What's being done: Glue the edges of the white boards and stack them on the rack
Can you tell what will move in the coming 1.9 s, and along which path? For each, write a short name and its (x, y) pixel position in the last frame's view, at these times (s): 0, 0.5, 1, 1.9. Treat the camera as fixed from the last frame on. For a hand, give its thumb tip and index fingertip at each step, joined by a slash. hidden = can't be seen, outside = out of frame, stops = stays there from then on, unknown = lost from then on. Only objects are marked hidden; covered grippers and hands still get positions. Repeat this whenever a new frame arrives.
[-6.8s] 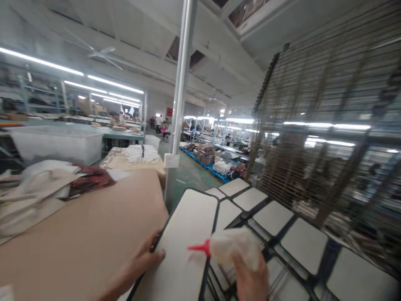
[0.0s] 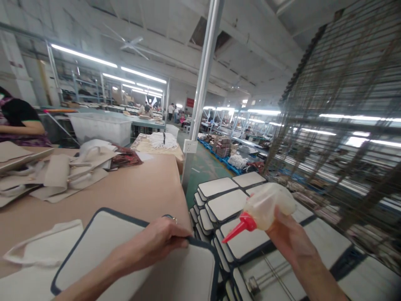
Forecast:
glue bottle with red nozzle: (266, 209) (233, 195) (241, 191) (238, 217)
white board with dark edging: (135, 263) hidden hidden (139, 286)
right hand: (275, 203)/(266, 193) (240, 193)/(239, 181) (242, 191)/(242, 183) (240, 213)/(236, 193)

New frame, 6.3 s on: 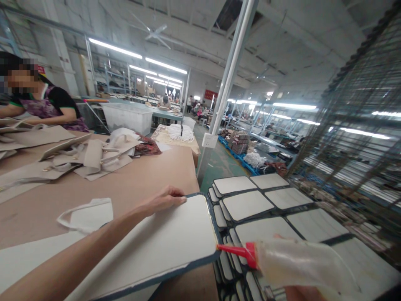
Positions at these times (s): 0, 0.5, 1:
white board with dark edging: (157, 247) (170, 242) (175, 238)

